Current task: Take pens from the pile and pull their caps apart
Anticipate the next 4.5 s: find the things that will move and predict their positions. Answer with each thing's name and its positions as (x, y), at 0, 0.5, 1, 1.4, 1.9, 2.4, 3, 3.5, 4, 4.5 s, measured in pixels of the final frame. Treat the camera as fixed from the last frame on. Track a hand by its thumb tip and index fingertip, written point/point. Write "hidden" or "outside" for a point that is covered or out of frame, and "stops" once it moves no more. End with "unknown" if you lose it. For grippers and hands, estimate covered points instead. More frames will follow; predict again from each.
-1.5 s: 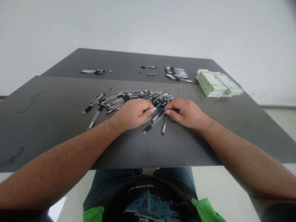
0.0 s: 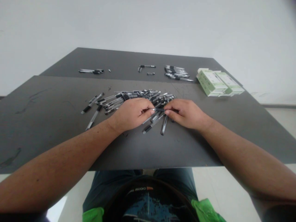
clear pen with black grip: (165, 110) (165, 110) (166, 109) (166, 109) (172, 98) (173, 94) (172, 96) (171, 98) stops
left hand: (153, 110)/(153, 112) (152, 110)/(151, 112) (152, 109)/(150, 111) (151, 109)/(151, 110) (133, 97)/(135, 97) (130, 97)/(133, 97) (124, 90)/(128, 90) (133, 98)/(139, 97) (134, 99)/(136, 100) (132, 96)/(135, 97)
right hand: (165, 112)/(164, 114) (165, 112)/(165, 113) (166, 112)/(165, 111) (166, 110)/(165, 112) (171, 100)/(171, 102) (173, 98)/(173, 99) (173, 98)/(172, 100) (171, 101)/(170, 102) stops

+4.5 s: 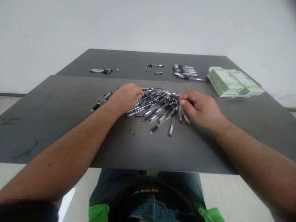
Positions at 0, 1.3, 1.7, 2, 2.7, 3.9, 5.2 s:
clear pen with black grip: (179, 98) (173, 106) (176, 103) (175, 103) (175, 104) (175, 113) (184, 111)
clear pen cap with black clip: (139, 116) (139, 116) (139, 116) (139, 116) (141, 115) hidden (168, 113)
left hand: (139, 95)/(143, 96) (156, 101)/(160, 100) (148, 99)/(151, 100) (145, 108)/(146, 110) (136, 112)/(137, 114) (164, 116)/(164, 115) (165, 114)/(168, 118)
right hand: (179, 102)/(178, 103) (175, 108)/(173, 109) (178, 105)/(176, 106) (178, 105)/(176, 106) (177, 106)/(176, 107) (166, 117)/(172, 119) (169, 118)/(180, 121)

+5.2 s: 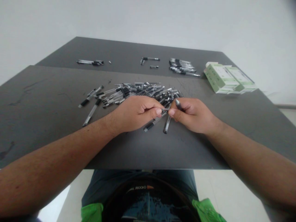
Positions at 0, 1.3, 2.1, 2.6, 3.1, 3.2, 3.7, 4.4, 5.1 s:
clear pen with black grip: (181, 108) (177, 112) (179, 107) (178, 110) (182, 110) (181, 111) (182, 113) (176, 99) (174, 101)
clear pen cap with black clip: (164, 110) (156, 107) (164, 107) (161, 110) (164, 109) (165, 110) (165, 112) (159, 96) (159, 100)
left hand: (161, 111)/(163, 115) (160, 109)/(163, 108) (159, 107)/(161, 107) (161, 113)/(164, 112) (160, 110)/(163, 111) (160, 110)/(162, 113) (161, 111)/(160, 117) (152, 99)/(155, 95) (154, 102)/(159, 100)
right hand: (164, 115)/(176, 118) (164, 116)/(166, 117) (166, 111)/(167, 115) (164, 115)/(170, 122) (166, 114)/(171, 119) (167, 114)/(171, 118) (168, 115)/(174, 119) (176, 100)/(174, 105) (173, 103)/(170, 104)

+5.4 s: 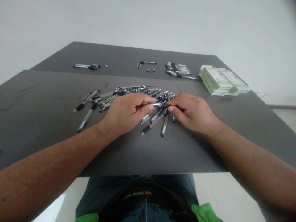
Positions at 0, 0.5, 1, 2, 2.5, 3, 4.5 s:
clear pen with black grip: (169, 106) (167, 108) (170, 98) (180, 73) hidden hidden hidden
clear pen cap with black clip: (155, 105) (157, 107) (160, 94) hidden hidden hidden hidden
left hand: (152, 106)/(157, 104) (154, 108)/(157, 107) (147, 100)/(149, 93) (150, 108)/(156, 107) (153, 112)/(157, 113) (154, 113)/(158, 115) (156, 117)/(158, 118)
right hand: (168, 108)/(165, 109) (167, 110)/(165, 112) (171, 100)/(168, 101) (181, 76)/(180, 76) (179, 85)/(177, 85) (162, 83)/(160, 83) (159, 86)/(157, 87)

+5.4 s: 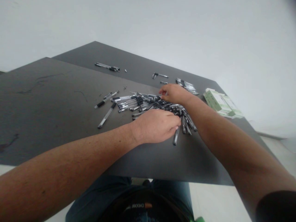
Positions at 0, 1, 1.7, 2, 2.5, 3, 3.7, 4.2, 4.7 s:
clear pen with black grip: (177, 134) (177, 134) (178, 133) (178, 133) (181, 143) (189, 129) (183, 121) (188, 123) (191, 122)
left hand: (175, 126)/(175, 128) (175, 125)/(175, 127) (174, 122)/(174, 124) (174, 122)/(173, 124) (170, 122)/(186, 116) (172, 120)/(169, 120) (174, 120)/(172, 120) (173, 115)/(171, 117) (168, 112)/(170, 111)
right hand: (162, 97)/(159, 94) (194, 120)/(191, 117) (179, 139)/(173, 138) (180, 140)/(175, 140) (185, 156)/(178, 159) (201, 152)/(195, 145) (184, 122)/(182, 126) (189, 124)/(185, 126) (189, 124)/(186, 123)

